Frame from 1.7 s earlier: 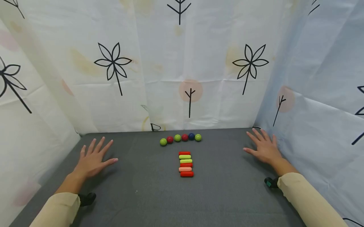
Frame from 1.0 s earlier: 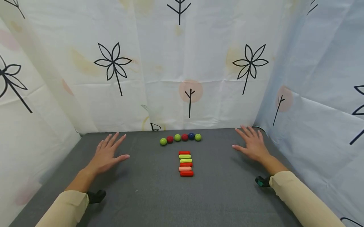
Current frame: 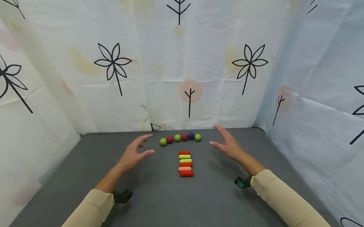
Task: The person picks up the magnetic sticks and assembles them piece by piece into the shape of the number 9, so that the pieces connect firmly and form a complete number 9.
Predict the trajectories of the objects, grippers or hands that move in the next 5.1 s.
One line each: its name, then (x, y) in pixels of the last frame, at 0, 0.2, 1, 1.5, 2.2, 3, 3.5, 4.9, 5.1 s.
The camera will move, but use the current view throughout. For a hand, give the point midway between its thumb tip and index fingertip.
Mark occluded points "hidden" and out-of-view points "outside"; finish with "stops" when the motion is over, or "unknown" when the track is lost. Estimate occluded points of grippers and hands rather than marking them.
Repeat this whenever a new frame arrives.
left hand: (151, 144) (156, 143) (172, 146) (177, 151) (180, 151) stops
right hand: (212, 135) (207, 135) (194, 140) (189, 148) (187, 151) (186, 148) (187, 147) (197, 136) (198, 136)

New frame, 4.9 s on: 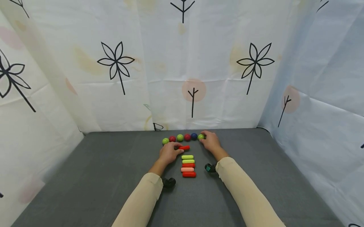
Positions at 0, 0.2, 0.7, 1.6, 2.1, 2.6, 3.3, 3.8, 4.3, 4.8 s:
green magnetic ball: (201, 137) (202, 137) (202, 139) (195, 144) (194, 145) (193, 147) (195, 147) stops
left hand: (182, 149) (182, 149) (182, 149) (182, 149) (182, 149) (182, 148) (181, 147) (172, 144) (166, 141) (166, 140)
right hand: (200, 136) (201, 136) (200, 139) (193, 145) (191, 145) (190, 145) stops

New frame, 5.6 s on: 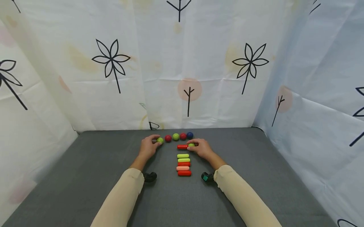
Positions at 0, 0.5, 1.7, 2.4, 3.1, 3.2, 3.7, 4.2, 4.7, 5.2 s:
green magnetic ball: (160, 141) (164, 143) (174, 147) (173, 148) stops
yellow-green magnetic stick: (183, 156) (183, 156) (183, 156) (183, 156) (183, 156) (183, 156) (183, 156) (183, 155) (186, 154) (191, 150)
left hand: (159, 140) (163, 142) (173, 146) (178, 148) stops
right hand: (186, 147) (186, 147) (186, 146) (184, 145) (184, 144) (183, 146) (183, 154) (183, 155) (186, 155) (192, 152)

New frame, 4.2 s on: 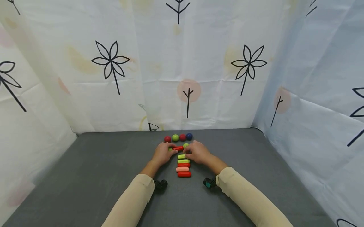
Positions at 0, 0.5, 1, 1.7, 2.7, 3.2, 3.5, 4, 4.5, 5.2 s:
yellow-green magnetic stick: (183, 156) (186, 155) (191, 151) (193, 150) (191, 152) (190, 152) (190, 152) (189, 153) (188, 153) (186, 151)
left hand: (176, 150) (176, 150) (176, 150) (176, 150) (173, 145) (171, 140) (170, 140) (168, 140) (167, 139) (173, 141)
right hand: (183, 156) (185, 156) (191, 153) (193, 152) (190, 153) (190, 153) (190, 153) (189, 155) (188, 155) (186, 154)

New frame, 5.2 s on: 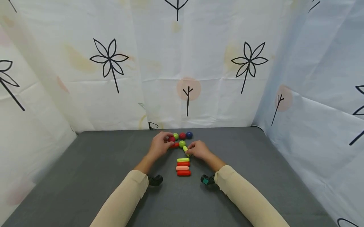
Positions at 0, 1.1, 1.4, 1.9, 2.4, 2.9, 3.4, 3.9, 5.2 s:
red magnetic ball: (172, 140) (182, 153) (185, 154) (187, 155) (189, 155) stops
left hand: (173, 140) (182, 153) (183, 154) (186, 155) (188, 155) (188, 155) (185, 154) (183, 157) (181, 162)

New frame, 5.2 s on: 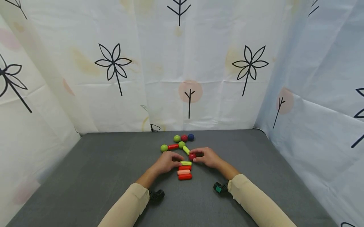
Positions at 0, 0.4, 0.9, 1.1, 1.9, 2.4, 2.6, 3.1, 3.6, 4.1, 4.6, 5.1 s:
yellow-green magnetic stick: (186, 163) (183, 161) stops
left hand: (182, 163) (180, 161) (176, 159) (176, 159) (177, 160) (177, 159) (176, 156) (177, 142) (178, 136) (179, 139) (177, 137) (176, 135)

